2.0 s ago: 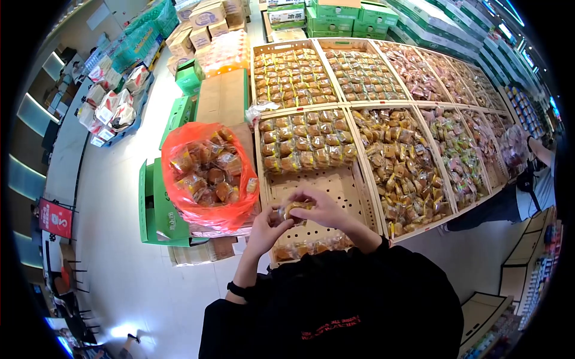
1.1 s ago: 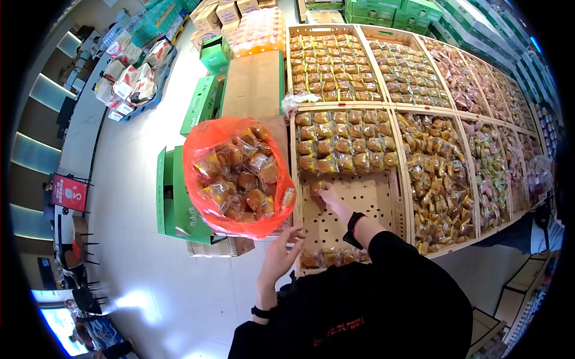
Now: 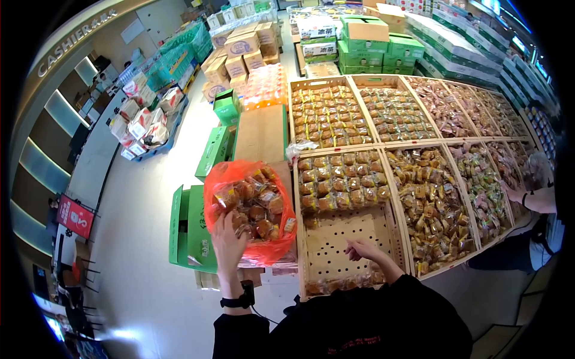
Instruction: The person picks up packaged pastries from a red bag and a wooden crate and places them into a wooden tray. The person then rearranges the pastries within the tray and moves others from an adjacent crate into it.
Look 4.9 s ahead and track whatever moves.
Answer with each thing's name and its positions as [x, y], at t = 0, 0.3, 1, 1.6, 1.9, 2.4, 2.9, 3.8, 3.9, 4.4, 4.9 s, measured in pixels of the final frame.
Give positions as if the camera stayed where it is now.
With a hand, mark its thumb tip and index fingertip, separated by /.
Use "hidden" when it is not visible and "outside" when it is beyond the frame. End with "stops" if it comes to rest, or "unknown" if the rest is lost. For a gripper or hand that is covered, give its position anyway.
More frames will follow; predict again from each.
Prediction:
wrapped golden pastry: [234, 220] [238, 223] [304, 247] [301, 271] [320, 252] [339, 224] [328, 219] stops
left hand: [243, 229]/[231, 211] [244, 229]/[231, 212] [304, 261]/[291, 239] [314, 276]/[308, 264] [316, 268]/[309, 254] [294, 265]/[291, 256] [291, 275]/[289, 267] [302, 278]/[299, 270] [301, 277]/[298, 269] [246, 230]/[239, 217] [245, 238]/[238, 219]
right hand: [348, 236]/[347, 251] [344, 240]/[341, 248] [316, 243]/[313, 240] [309, 271]/[304, 261] [323, 260]/[321, 243] [336, 223]/[339, 222] [324, 215]/[335, 215] [322, 211]/[323, 209] [322, 211]/[322, 209] [346, 247]/[347, 246] [342, 286]/[340, 276]

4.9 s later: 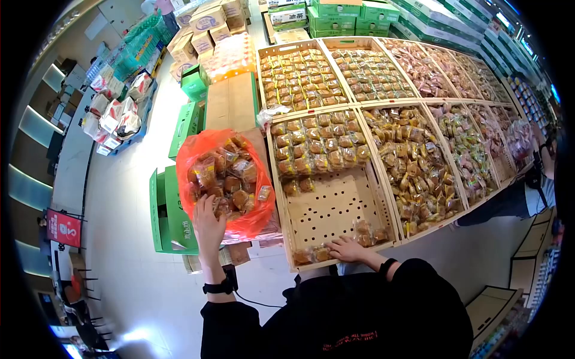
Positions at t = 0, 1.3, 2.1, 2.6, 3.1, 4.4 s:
wrapped golden pastry: [362, 228] [349, 211] [363, 221] [363, 218] [366, 234] [368, 226]
left hand: [221, 213]/[212, 194] [340, 217]/[334, 211] [342, 250]/[343, 239] [343, 250]/[341, 240] [344, 250]/[341, 240] [358, 241]/[352, 235]
right hand: [331, 253]/[327, 242] [352, 207]/[348, 204] [360, 224]/[360, 214] [361, 218]/[360, 210] [367, 238]/[363, 232] [358, 212]/[358, 214]

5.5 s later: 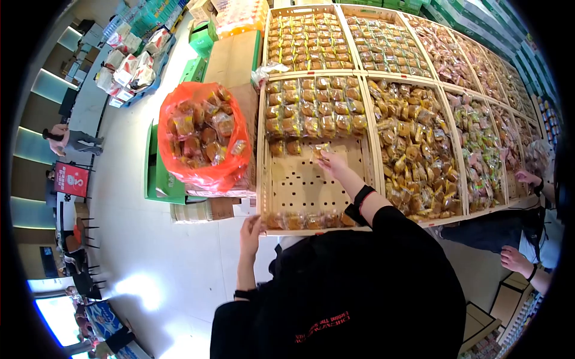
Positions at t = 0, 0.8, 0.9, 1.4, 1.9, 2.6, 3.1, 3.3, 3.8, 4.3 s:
wrapped golden pastry: hidden hidden hidden [210, 154] [231, 148] [320, 188] [328, 178] [342, 152] [331, 146] [334, 153]
left hand: [258, 218]/[259, 214] [217, 189]/[214, 183] [210, 169]/[205, 161] [229, 162]/[212, 158] [243, 152]/[223, 133] [318, 198]/[322, 169] [318, 198]/[307, 165] [301, 199]/[287, 169] [261, 214]/[247, 195] [278, 212]/[266, 193]
right hand: [322, 147]/[322, 149] [319, 137]/[323, 151] [326, 141]/[326, 154] [355, 147]/[347, 157] [357, 169]/[352, 174] [328, 187]/[334, 185] [335, 174]/[331, 174] [347, 152]/[346, 153] [330, 144]/[332, 144] [335, 153]/[335, 146]

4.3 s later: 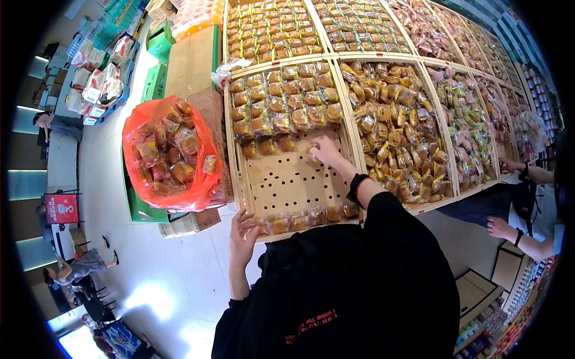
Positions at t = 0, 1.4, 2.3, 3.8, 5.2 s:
wrapped golden pastry: [310, 150] [303, 140] stops
wrapped golden pastry: hidden hidden [204, 177] [319, 135] hidden
left hand: [258, 227]/[243, 208] [227, 208]/[223, 199] [217, 177]/[191, 174] [248, 203]/[242, 192] [255, 206]/[242, 187]
right hand: [311, 149]/[311, 141] [301, 145]/[309, 142] [281, 174]/[281, 166] [314, 135]/[327, 130] [313, 142]/[315, 144]

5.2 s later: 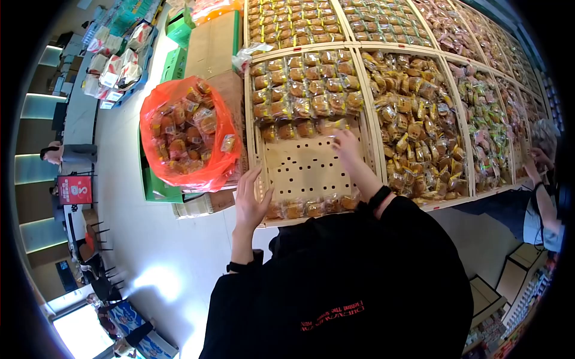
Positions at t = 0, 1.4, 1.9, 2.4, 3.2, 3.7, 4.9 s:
wrapped golden pastry: [338, 127] [354, 124] stops
left hand: [271, 188]/[259, 168] [284, 201]/[279, 187] [271, 210]/[267, 200] [285, 218]/[284, 211] [284, 223]/[285, 219] [288, 203]/[287, 196] [279, 190]/[277, 179]
right hand: [333, 128]/[335, 130] [352, 120]/[349, 136] [339, 141]/[342, 126] [322, 212]/[327, 206] [319, 224]/[326, 218] [318, 202]/[325, 199] [332, 179]/[333, 175]

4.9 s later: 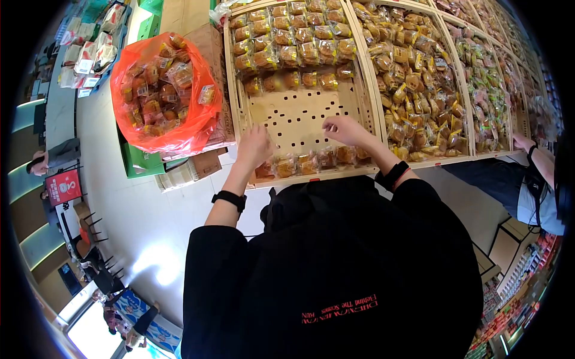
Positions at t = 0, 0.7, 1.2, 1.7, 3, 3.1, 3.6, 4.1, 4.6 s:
wrapped golden pastry: [261, 146] [262, 165] [264, 169] [270, 168] [262, 170] stops
left hand: [267, 146]/[264, 134] [261, 164]/[260, 151] [266, 168]/[263, 161] [292, 154]/[287, 142] [324, 161]/[325, 155] [325, 160]/[325, 154] [310, 153]/[308, 140] [249, 188]/[246, 178] [160, 122]/[149, 111]
right hand: [326, 130]/[327, 125] [310, 166]/[309, 159] [333, 142]/[330, 133] [328, 162]/[324, 150] [341, 153]/[344, 141] [340, 156]/[343, 146] [323, 108]/[325, 97] [321, 93]/[322, 83] [299, 125]/[297, 118]

